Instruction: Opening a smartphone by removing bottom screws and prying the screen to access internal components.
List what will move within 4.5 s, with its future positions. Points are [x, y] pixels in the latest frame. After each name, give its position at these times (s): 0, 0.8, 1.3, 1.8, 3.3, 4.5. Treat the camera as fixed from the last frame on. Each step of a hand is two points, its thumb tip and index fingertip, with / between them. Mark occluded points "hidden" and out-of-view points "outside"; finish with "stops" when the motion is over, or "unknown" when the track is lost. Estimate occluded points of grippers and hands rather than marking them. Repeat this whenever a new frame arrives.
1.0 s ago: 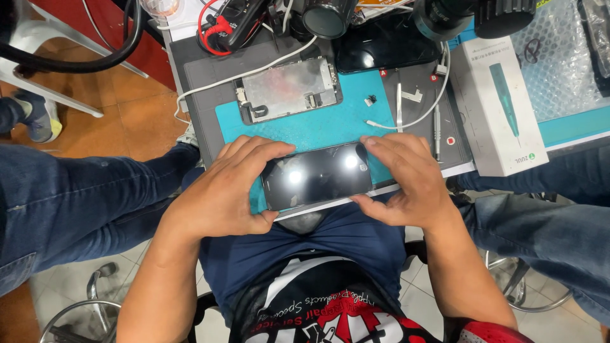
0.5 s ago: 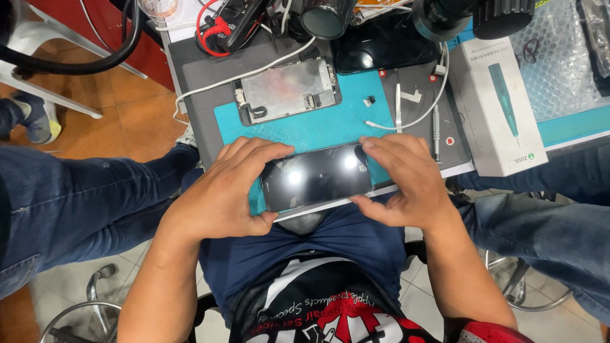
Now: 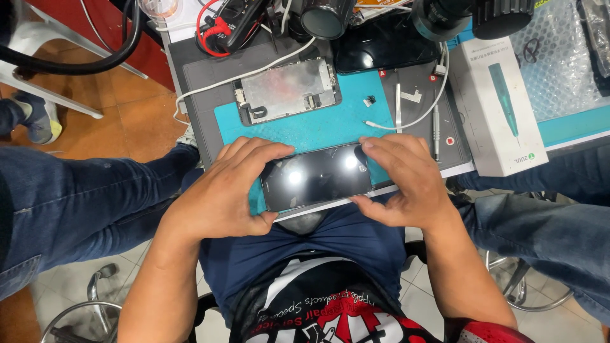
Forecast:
left hand: [269, 217]/[292, 152] [269, 217]/[290, 150] [269, 217]/[290, 150] [269, 217]/[292, 151] [273, 222]/[292, 150] [269, 216]/[262, 145]
right hand: [350, 194]/[363, 149] [350, 194]/[363, 150] [350, 194]/[363, 149] [350, 194]/[363, 150] [380, 172]/[382, 148] [397, 166]/[405, 165]

